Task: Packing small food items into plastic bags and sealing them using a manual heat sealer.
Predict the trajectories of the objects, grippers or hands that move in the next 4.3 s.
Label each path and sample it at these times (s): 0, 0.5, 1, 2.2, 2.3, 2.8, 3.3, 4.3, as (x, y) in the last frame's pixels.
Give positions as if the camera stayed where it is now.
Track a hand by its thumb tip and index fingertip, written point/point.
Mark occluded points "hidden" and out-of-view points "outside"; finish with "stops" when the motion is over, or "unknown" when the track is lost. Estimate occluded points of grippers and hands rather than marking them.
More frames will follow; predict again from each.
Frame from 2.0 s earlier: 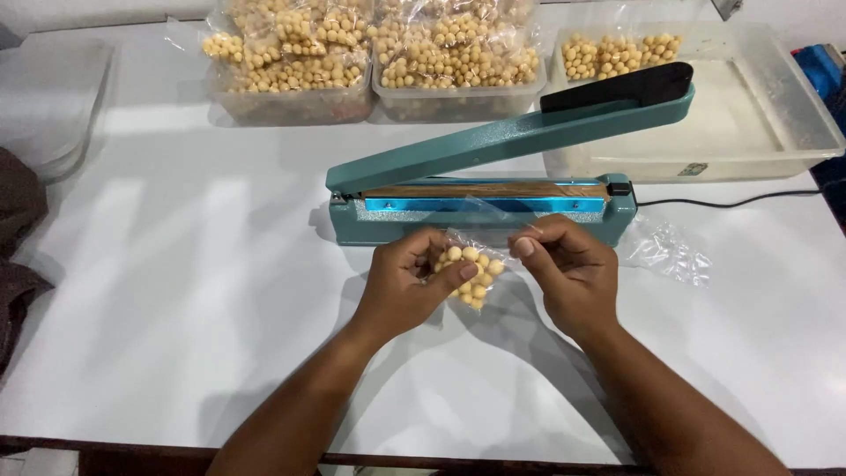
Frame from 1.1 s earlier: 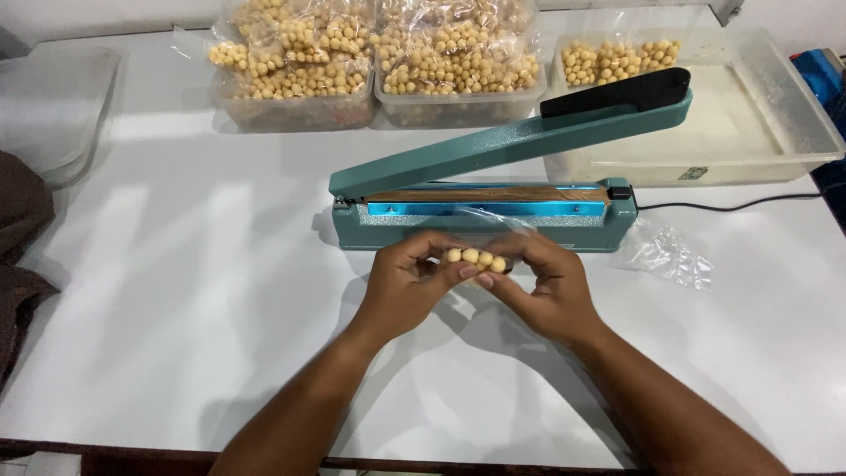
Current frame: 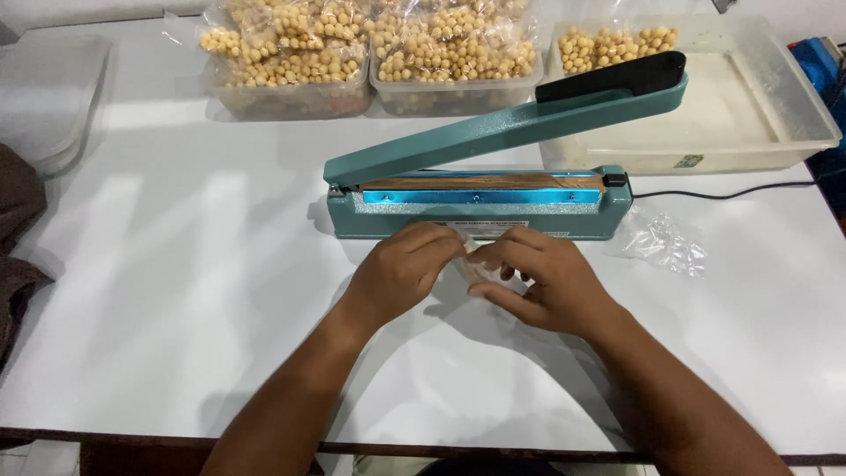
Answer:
small clear bag of yellow snack balls: (472, 266) (471, 276) (469, 278) (468, 289) (468, 289) (473, 278) (473, 286) (499, 151)
left hand: (458, 247)/(464, 251) (459, 261)/(466, 257) (452, 257)/(459, 270) (453, 272)/(465, 275) (454, 267)/(467, 272) (449, 263)/(467, 255) (452, 264)/(466, 274) (461, 192)/(504, 199)
right hand: (472, 288)/(473, 260) (493, 260)/(488, 265) (492, 269)/(493, 270) (492, 268)/(484, 272) (493, 268)/(485, 270) (497, 261)/(486, 262) (502, 258)/(489, 264) (519, 191)/(507, 183)

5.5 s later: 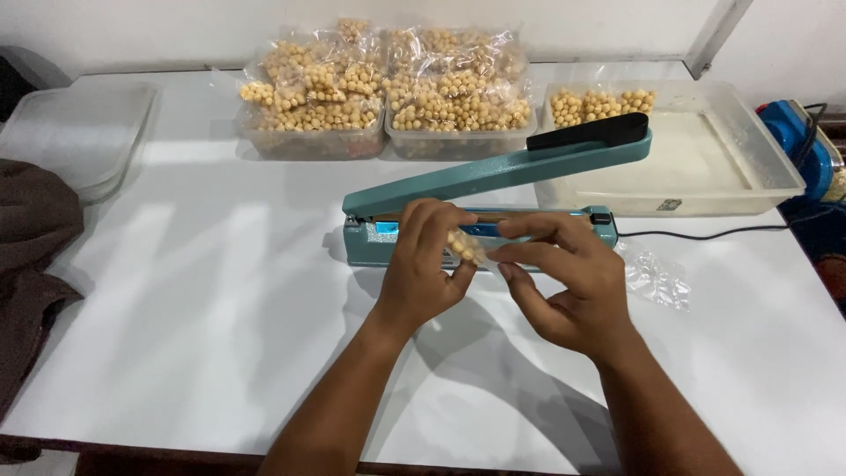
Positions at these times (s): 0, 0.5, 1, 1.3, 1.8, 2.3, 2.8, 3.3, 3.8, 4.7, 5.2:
small clear bag of yellow snack balls: (467, 247) (464, 242) (471, 248) (473, 248) (466, 244) (467, 253) (468, 260) (485, 266) (484, 271) (483, 252) (482, 260)
left hand: (472, 251)/(475, 221) (465, 248)/(472, 215) (470, 243)/(472, 226) (472, 247)/(472, 229) (466, 248)/(465, 223) (488, 263)/(464, 231) (500, 271)/(476, 247) (477, 240)/(475, 238) (476, 243)/(476, 244) (467, 237)/(463, 226) (487, 244)/(482, 239)
right hand: (508, 257)/(495, 256) (486, 266)/(487, 245) (505, 256)/(495, 250) (492, 260)/(500, 245) (476, 276)/(498, 234) (468, 289)/(497, 243) (488, 269)/(492, 268) (488, 249)/(489, 241) (489, 252)/(490, 253) (507, 237)/(507, 238) (493, 245)/(496, 241)

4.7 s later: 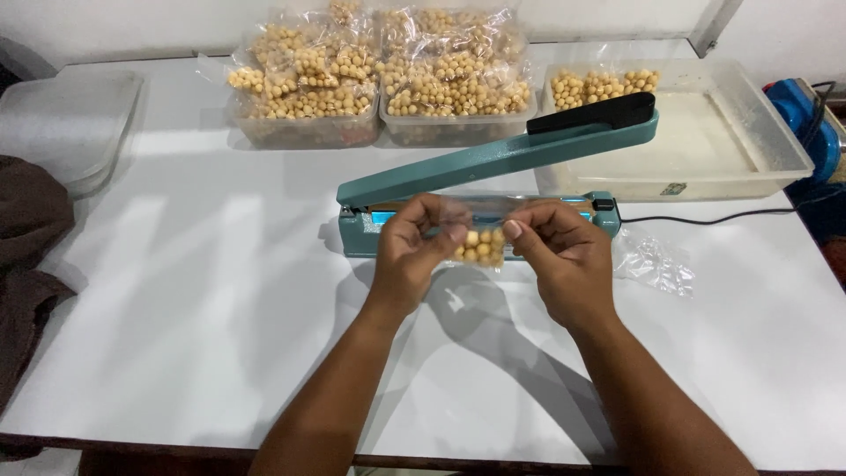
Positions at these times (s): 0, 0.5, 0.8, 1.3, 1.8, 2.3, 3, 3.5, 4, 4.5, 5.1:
small clear bag of yellow snack balls: (481, 241) (480, 249) (479, 242) (478, 240) (478, 238) (308, 99) (318, 93) hidden hidden hidden hidden
left hand: (464, 226)/(460, 214) (485, 232)/(480, 227) (474, 223)/(472, 214) (465, 221)/(463, 219) (470, 235)/(462, 224) (298, 96)/(270, 96) (332, 107)/(301, 83) (356, 77)/(308, 36) (381, 75)/(348, 39) (398, 84)/(375, 62) (422, 77)/(416, 37)
right hand: (506, 224)/(507, 225) (492, 233)/(494, 229) (503, 224)/(503, 221) (509, 221)/(508, 223) (510, 211)/(509, 213) (565, 243)/(567, 255) (557, 251)/(556, 258) (554, 256)/(549, 255) stops

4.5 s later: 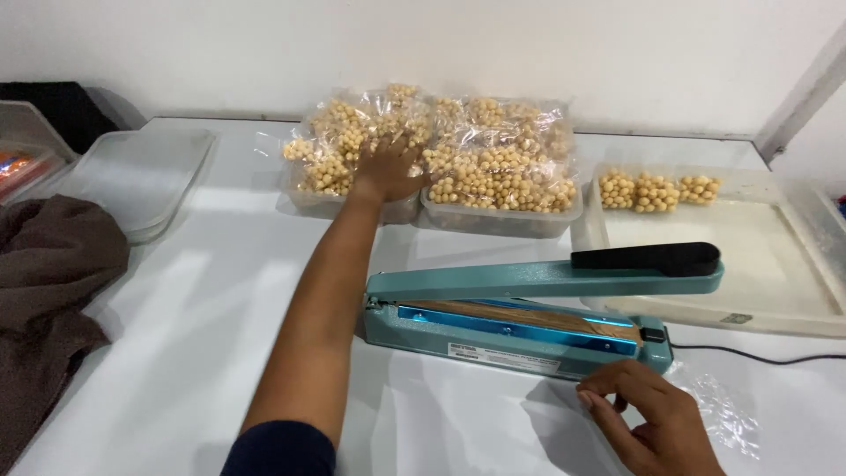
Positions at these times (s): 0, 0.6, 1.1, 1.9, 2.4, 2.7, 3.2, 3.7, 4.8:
small clear bag of yellow snack balls: hidden hidden hidden hidden (667, 192) (659, 194) (697, 198) (680, 378) (521, 380)
left hand: (441, 175)/(422, 150) (465, 175)/(463, 135) (517, 183)/(516, 154) (571, 420)/(557, 397) (570, 411)/(560, 388) (567, 411)/(560, 384) (572, 418)/(568, 393) outside/(610, 387) (514, 407)/(509, 355)
right hand: (585, 397)/(580, 399) (584, 396)/(579, 396) (597, 392)/(597, 388) (689, 206)/(710, 202) (654, 187)/(682, 180) (651, 190)/(662, 189) (707, 194)/(725, 206) (711, 366)/(762, 376) (550, 383)/(557, 348)

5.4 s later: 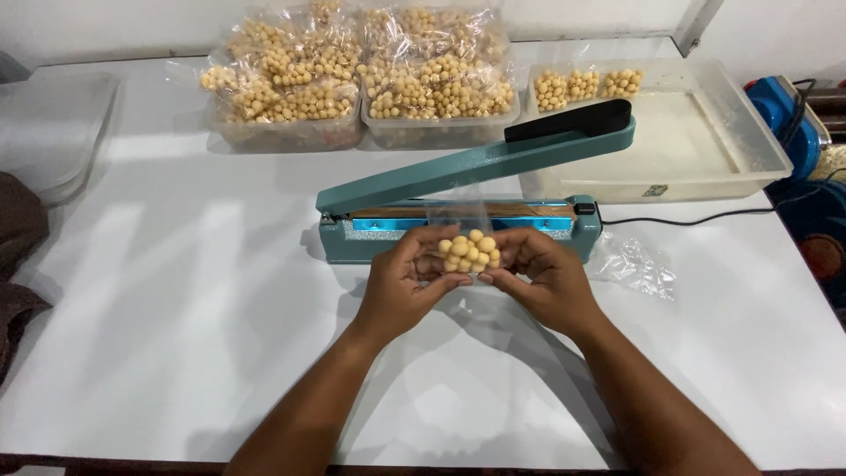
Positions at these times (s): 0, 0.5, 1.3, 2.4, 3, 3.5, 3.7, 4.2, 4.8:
small clear bag of yellow snack balls: (468, 249) (477, 256) (473, 259) (473, 262) (471, 262) (469, 266) (468, 262) stops
left hand: (462, 278)/(451, 228) (467, 287)/(458, 230) (476, 289)/(466, 245) (476, 274)/(462, 262) (463, 255)/(460, 247) (457, 252)/(456, 250) (456, 252)/(454, 248) (452, 255)/(451, 255) (454, 255)/(455, 248)
right hand: (485, 278)/(488, 235) (481, 284)/(485, 255) (475, 284)/(480, 260) (489, 267)/(488, 254) (497, 257)/(495, 249) (489, 271)/(494, 247) (493, 261)/(495, 255) (502, 258)/(506, 253) (500, 258)/(500, 255)

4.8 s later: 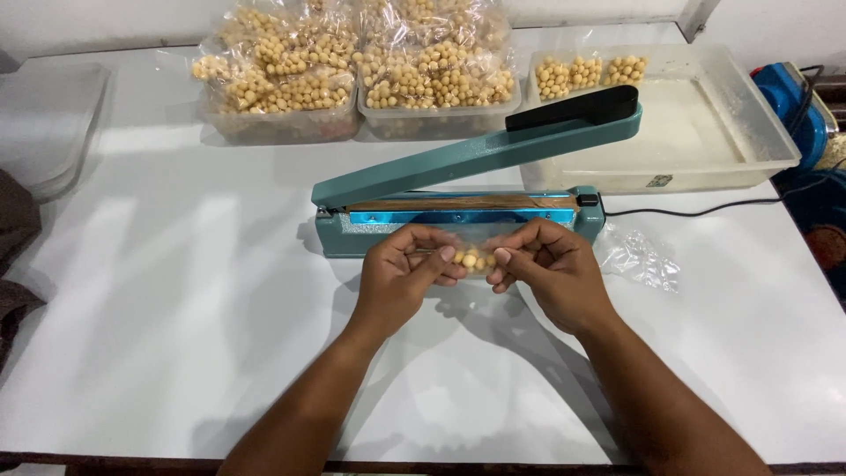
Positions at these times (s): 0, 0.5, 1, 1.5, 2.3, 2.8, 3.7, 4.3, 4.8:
small clear bag of yellow snack balls: (473, 257) (477, 255) (472, 248) (471, 250) (468, 248) (468, 257) (469, 262) (445, 253) (451, 256)
left hand: (452, 250)/(453, 242) (449, 247)/(451, 247) (448, 243)/(452, 236) (441, 244)/(445, 236) (445, 244)/(448, 234) (436, 238)/(444, 242) (434, 227)/(433, 240) (402, 216)/(402, 228) (412, 218)/(408, 222)
right hand: (499, 252)/(499, 249) (504, 251)/(505, 245) (501, 248)/(503, 218) (502, 244)/(495, 235) (495, 247)/(490, 231) (498, 236)/(493, 228) (501, 219)/(498, 225) (483, 203)/(480, 213) (489, 205)/(488, 216)

